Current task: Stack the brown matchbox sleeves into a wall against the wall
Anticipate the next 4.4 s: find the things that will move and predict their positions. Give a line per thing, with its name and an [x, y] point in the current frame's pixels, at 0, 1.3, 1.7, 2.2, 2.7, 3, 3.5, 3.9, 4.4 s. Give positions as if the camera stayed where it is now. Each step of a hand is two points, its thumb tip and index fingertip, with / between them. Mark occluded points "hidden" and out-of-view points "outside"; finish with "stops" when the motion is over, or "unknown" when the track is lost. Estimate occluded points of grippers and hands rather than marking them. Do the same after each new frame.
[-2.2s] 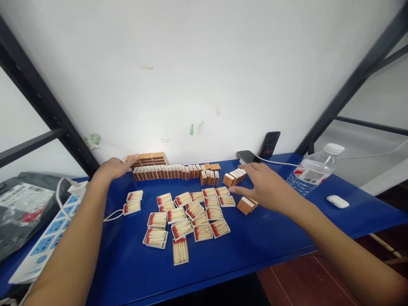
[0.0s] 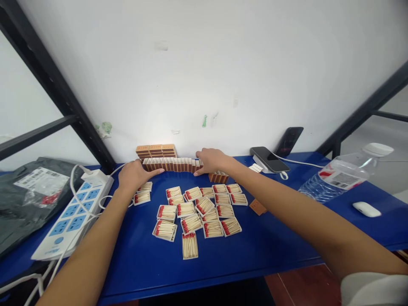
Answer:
brown matchbox sleeve: hidden hidden hidden hidden [227, 162] [217, 161] [215, 161] hidden hidden
left hand: [164, 169]/[144, 167] [160, 170]/[141, 172] [159, 171]/[140, 171] [158, 171]/[140, 172] [158, 171]/[141, 171] [157, 170]/[141, 172] [158, 166]/[140, 161] [192, 172]/[191, 156] [192, 171]/[191, 161]
right hand: [195, 176]/[199, 161] [219, 167]/[219, 162] [223, 166]/[219, 160] [212, 167]/[211, 161] [230, 167]/[226, 161] [218, 166]/[214, 158] [209, 169]/[205, 155] [207, 171]/[201, 160] [204, 171]/[200, 160]

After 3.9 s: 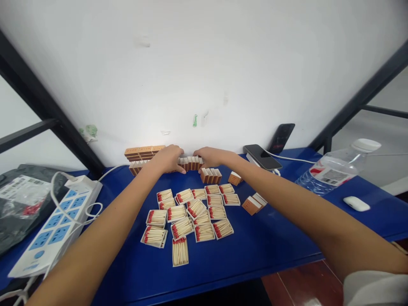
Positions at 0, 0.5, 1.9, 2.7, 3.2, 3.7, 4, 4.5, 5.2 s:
left hand: [184, 173]/[183, 158] [184, 173]/[183, 162] [193, 170]/[188, 160] [158, 153]/[147, 155] [143, 177]/[127, 178] stops
right hand: [200, 172]/[194, 161] [197, 172]/[193, 161] [203, 169]/[199, 160] [201, 167]/[201, 155] [193, 165]/[198, 152] [162, 174]/[172, 158] [161, 175]/[171, 159] [162, 175]/[169, 159] [202, 154]/[212, 152]

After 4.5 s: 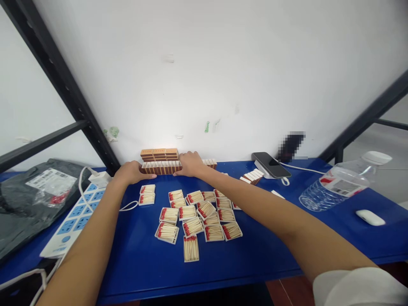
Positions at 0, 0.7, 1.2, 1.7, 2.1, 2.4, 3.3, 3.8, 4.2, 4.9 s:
long row of brown matchbox sleeves: [177, 167] [178, 167] [184, 167] [192, 166] stops
small bunch of brown matchbox sleeves: [220, 179] [220, 179] [220, 179] [220, 179] [220, 179] [220, 179] [220, 179] [213, 179] [198, 179] [168, 179]
left hand: [156, 177]/[143, 177] [156, 176]/[143, 176] [162, 173]/[150, 177] [171, 170]/[159, 174] [170, 169]/[158, 172] [171, 171]/[157, 174] [162, 183]/[147, 186] [162, 178]/[147, 184] [160, 182]/[149, 183] [163, 191]/[153, 186]
right hand: [173, 175]/[180, 161] [212, 157]/[221, 156] [210, 160]/[216, 158] [219, 160]/[224, 156] [220, 160]/[223, 158] [225, 151]/[232, 164] [230, 184]/[217, 170] [216, 185]/[206, 173] [197, 184]/[193, 176] [177, 187]/[178, 173]

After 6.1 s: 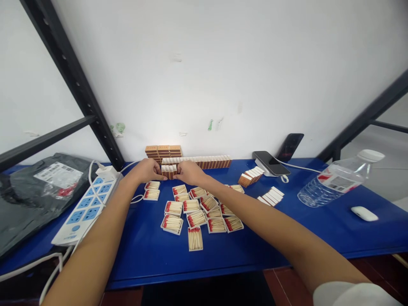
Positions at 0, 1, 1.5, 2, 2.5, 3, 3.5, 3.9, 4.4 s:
left hand: [167, 179]/[159, 178] [169, 177]/[158, 177] [169, 176]/[159, 177] [169, 177]/[159, 177] [165, 178]/[155, 172] [164, 167]/[151, 168] [175, 158]/[161, 163] [185, 161]/[171, 167] [182, 167]/[170, 175]
right hand: [173, 178]/[180, 176] [171, 176]/[179, 174] [171, 176]/[179, 174] [174, 179]/[181, 175] [257, 174]/[252, 162] [262, 172]/[255, 162] [262, 210]/[253, 187] [257, 206]/[254, 187] [269, 213]/[258, 201]

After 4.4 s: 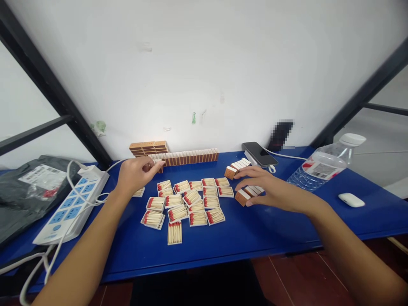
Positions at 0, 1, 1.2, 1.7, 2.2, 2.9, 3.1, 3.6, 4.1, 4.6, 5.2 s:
orange-faced matchbox sleeve: [242, 197] [187, 175] [185, 174] [198, 169] stops
tray of red-tipped matches: hidden [179, 178] [177, 176] [173, 171] [178, 179] stops
orange-faced matchbox sleeve: hidden [230, 173] [230, 173] [230, 173] [230, 173] [230, 173] [230, 173] [233, 175] [196, 175] [190, 176] [190, 177]
left hand: [162, 163]/[151, 172] [187, 183]/[186, 169] [186, 183]/[183, 167] [176, 177]/[173, 168] [176, 181]/[180, 176] [175, 176]/[178, 172] [176, 176]/[177, 173] [175, 175]/[177, 171] [192, 184]/[194, 168] stops
right hand: [247, 205]/[238, 194] [191, 177]/[194, 170] [191, 181]/[189, 166] [201, 172]/[197, 164] [203, 170]/[196, 165] [234, 174]/[221, 169] [236, 176]/[226, 171] [231, 175]/[233, 173] [199, 168]/[206, 165] [195, 176]/[198, 171] [193, 179]/[197, 175]

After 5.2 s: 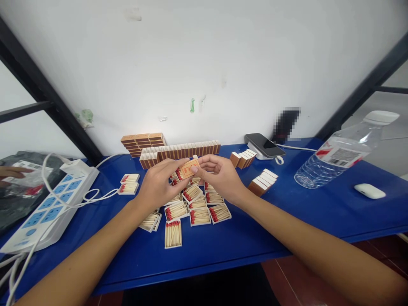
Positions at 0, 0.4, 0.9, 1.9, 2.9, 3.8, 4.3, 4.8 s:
orange-faced matchbox sleeve: [189, 168] [191, 166] [191, 162] [207, 160] stops
tray of red-tipped matches: [177, 173] [179, 169] [175, 164] [158, 179] [160, 179] hidden hidden hidden
orange-faced matchbox sleeve: [235, 159] [235, 159] [235, 159] hidden [233, 154] [190, 163] [194, 161] [221, 147]
tray of red-tipped matches: hidden hidden hidden hidden hidden [177, 169] [178, 166] [179, 181]
left hand: [189, 176]/[192, 160] [189, 177]/[187, 157] [182, 173]/[179, 156] [164, 179]/[162, 173] [168, 170]/[166, 167] [187, 176]/[185, 160] [184, 176]/[182, 157] [183, 187]/[181, 178]
right hand: [192, 169]/[196, 166] [192, 173]/[191, 157] [194, 170]/[191, 156] [208, 161]/[202, 153] [233, 155]/[230, 149] [190, 176]/[194, 160] [198, 168]/[198, 155] [223, 152]/[221, 141]

